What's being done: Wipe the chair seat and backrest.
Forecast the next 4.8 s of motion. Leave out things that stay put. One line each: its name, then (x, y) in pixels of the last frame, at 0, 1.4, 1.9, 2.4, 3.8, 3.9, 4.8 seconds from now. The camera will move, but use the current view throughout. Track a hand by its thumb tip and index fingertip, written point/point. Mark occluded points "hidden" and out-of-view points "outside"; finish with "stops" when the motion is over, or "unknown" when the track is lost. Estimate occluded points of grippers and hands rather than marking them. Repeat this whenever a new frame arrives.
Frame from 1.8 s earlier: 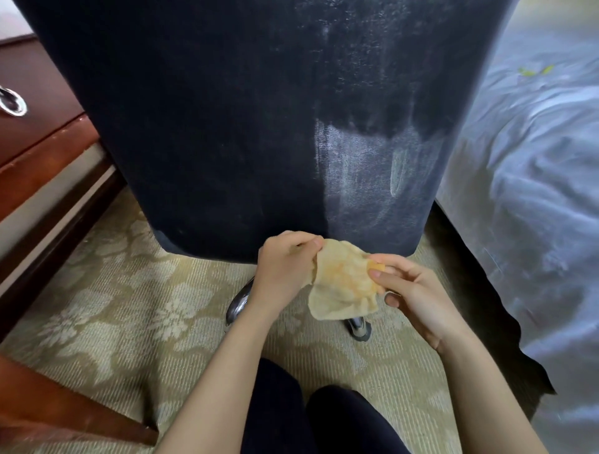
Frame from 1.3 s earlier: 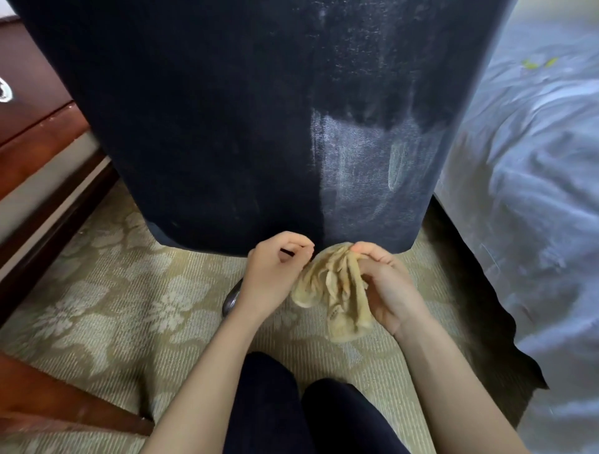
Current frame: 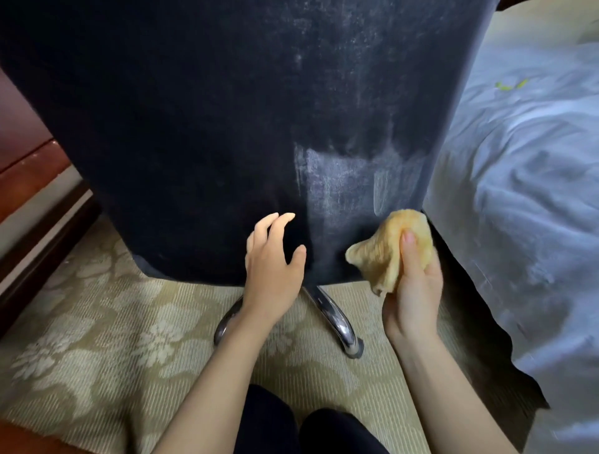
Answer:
yellow cleaning cloth: (389, 248) (363, 154) (346, 192) (346, 252) (333, 260) (306, 262) (398, 209)
black swivel office chair: (257, 103) (259, 88) (266, 107) (261, 100) (261, 110) (264, 109) (250, 100)
left hand: (297, 242)/(291, 210) (266, 233)/(256, 168) (265, 232)/(256, 171) (258, 237)/(259, 171) (253, 239)/(258, 176) (255, 236)/(258, 175) (261, 242)/(250, 181)
right hand: (402, 223)/(398, 225) (344, 155)/(330, 161) (326, 195)/(314, 192) (337, 262)/(336, 270) (309, 276)/(302, 277) (283, 285)/(277, 286) (387, 214)/(376, 219)

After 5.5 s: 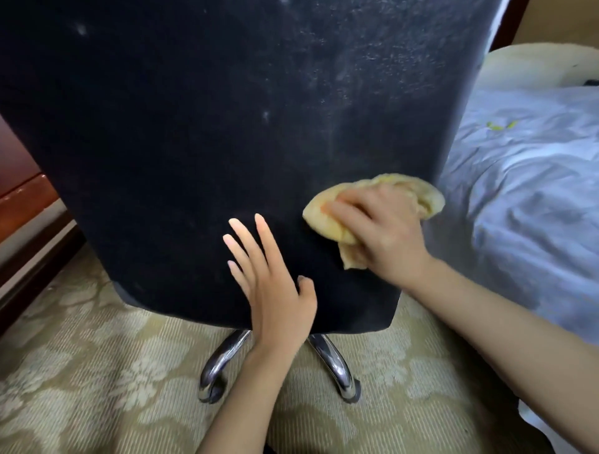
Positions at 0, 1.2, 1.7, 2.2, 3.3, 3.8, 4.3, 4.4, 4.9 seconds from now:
yellow cleaning cloth: (367, 206) (383, 208) (367, 331) (409, 210) (387, 343) (336, 292) (312, 317) (329, 323) (405, 303)
black swivel office chair: (243, 140) (237, 142) (244, 146) (235, 134) (242, 150) (245, 156) (253, 162) (253, 163) (264, 156)
left hand: (294, 277)/(252, 215) (308, 254)/(262, 212) (315, 257)/(279, 220) (312, 258)/(277, 222) (289, 268)/(272, 224) (282, 280)/(270, 234) (294, 278)/(265, 233) (298, 277)/(268, 233) (309, 287)/(306, 240)
right hand: (349, 206)/(334, 198) (379, 204)/(364, 188) (353, 337)/(341, 335) (403, 202)/(394, 187) (381, 345)/(368, 329) (304, 302)/(296, 301) (290, 356)/(284, 356) (310, 345)/(304, 344) (408, 300)/(399, 285)

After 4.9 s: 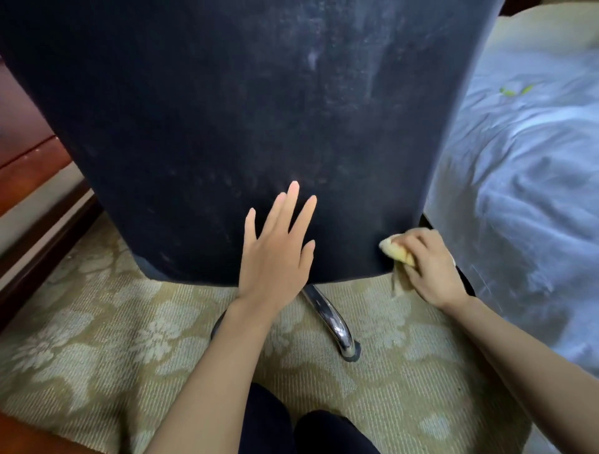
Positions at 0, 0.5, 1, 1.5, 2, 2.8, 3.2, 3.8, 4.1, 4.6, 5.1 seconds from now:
yellow cleaning cloth: (401, 256) (407, 82) (326, 152) (311, 185) (244, 45) (276, 177) outside (231, 194) (248, 263) (138, 119) (183, 210)
black swivel office chair: (262, 103) (263, 41) (264, 35) (273, 40) (275, 43) (276, 43) (278, 37) (274, 39) (261, 37) (257, 42) (240, 73)
left hand: (306, 236)/(304, 190) (256, 200)/(243, 137) (245, 199)/(214, 136) (182, 194)/(87, 149) (193, 203)/(96, 152) (187, 201)/(97, 159) (188, 202)/(99, 157) (165, 236)/(131, 160) (152, 245)/(138, 180) (147, 246)/(139, 183) (94, 207)/(137, 192)
right hand: (404, 254)/(396, 240) (442, 58)/(464, 43) (314, 168)/(308, 149) (300, 189)/(293, 190) (247, 76)/(217, 58) (272, 183)/(258, 188) outside (233, 222)/(207, 217) (250, 284)/(242, 290) (120, 114)/(95, 112) (171, 228)/(145, 217)

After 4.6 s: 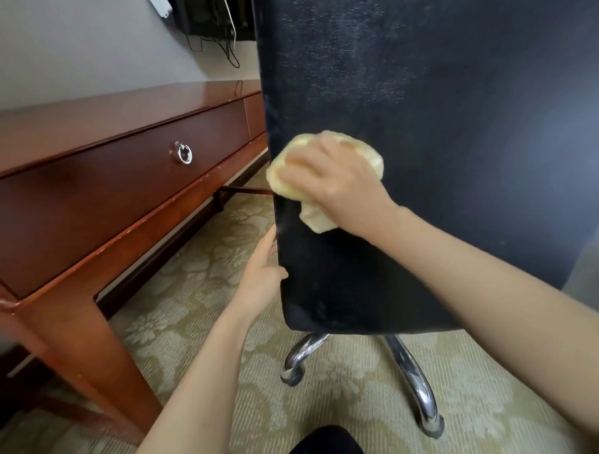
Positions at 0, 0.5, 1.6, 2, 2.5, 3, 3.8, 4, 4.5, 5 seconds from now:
yellow cleaning cloth: (320, 173) (318, 246) (415, 330) (341, 270) (431, 255) (468, 317) (453, 254) (445, 336) (528, 268) (556, 247)
black swivel office chair: (421, 117) (400, 141) (402, 165) (399, 154) (406, 145) (410, 144) (401, 141) (394, 143) (400, 135) (396, 141)
left hand: (284, 272)/(290, 219) (256, 233)/(287, 225) (310, 269)/(277, 257) (273, 249)/(252, 243) (316, 254)/(298, 236) (374, 248)/(331, 244) (331, 247)/(311, 236) (329, 241)/(304, 232) (393, 234)/(353, 224) (388, 229)/(345, 222)
right hand: (309, 169)/(292, 166) (304, 259)/(289, 247) (401, 343)/(391, 346) (322, 273)/(313, 273) (420, 267)/(405, 254) (445, 318)/(441, 324) (441, 261)/(426, 260) (418, 347)/(423, 356) (518, 262)/(496, 263) (533, 254)/(520, 241)

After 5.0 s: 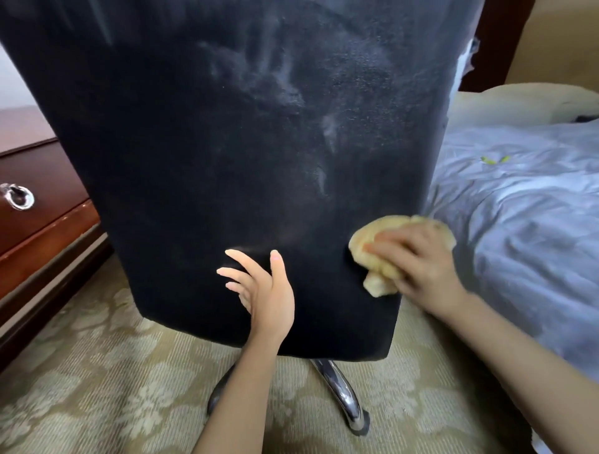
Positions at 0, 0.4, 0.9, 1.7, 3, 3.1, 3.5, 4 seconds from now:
yellow cleaning cloth: (393, 248) (373, 344) (381, 124) (313, 224) (261, 120) (243, 23) outside outside
black swivel office chair: (262, 164) (241, 158) (237, 139) (236, 134) (252, 141) (254, 142) (263, 130) (262, 119)
left hand: (269, 250)/(228, 248) (227, 254)/(200, 245) (232, 216)/(190, 191) (224, 173)/(160, 130) (203, 177)/(136, 145) (201, 180)/(135, 149) (198, 174)/(130, 145) (184, 162)/(119, 137)
right hand: (379, 257)/(369, 246) (359, 362)/(362, 370) (366, 99)/(352, 100) (289, 221)/(290, 233) (247, 116)/(238, 127) (225, 29)/(217, 52) outside (104, 33)/(74, 11)

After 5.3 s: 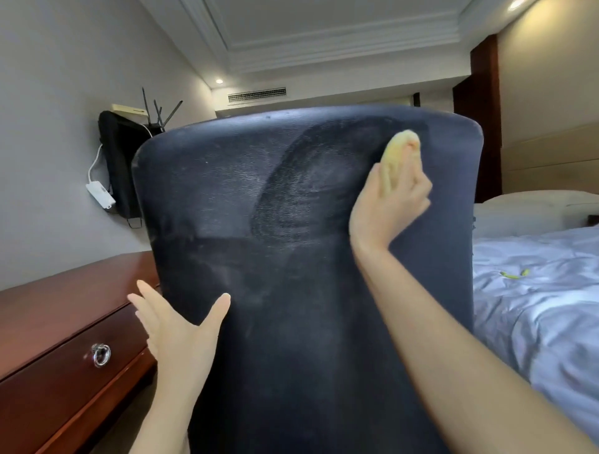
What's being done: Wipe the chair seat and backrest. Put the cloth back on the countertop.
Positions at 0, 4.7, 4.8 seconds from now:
yellow cleaning cloth: (399, 161) (271, 260) (276, 208)
black swivel office chair: (314, 304) hidden (326, 215)
right hand: (383, 167)/(410, 143) (289, 250)/(266, 256) (292, 207)/(269, 202)

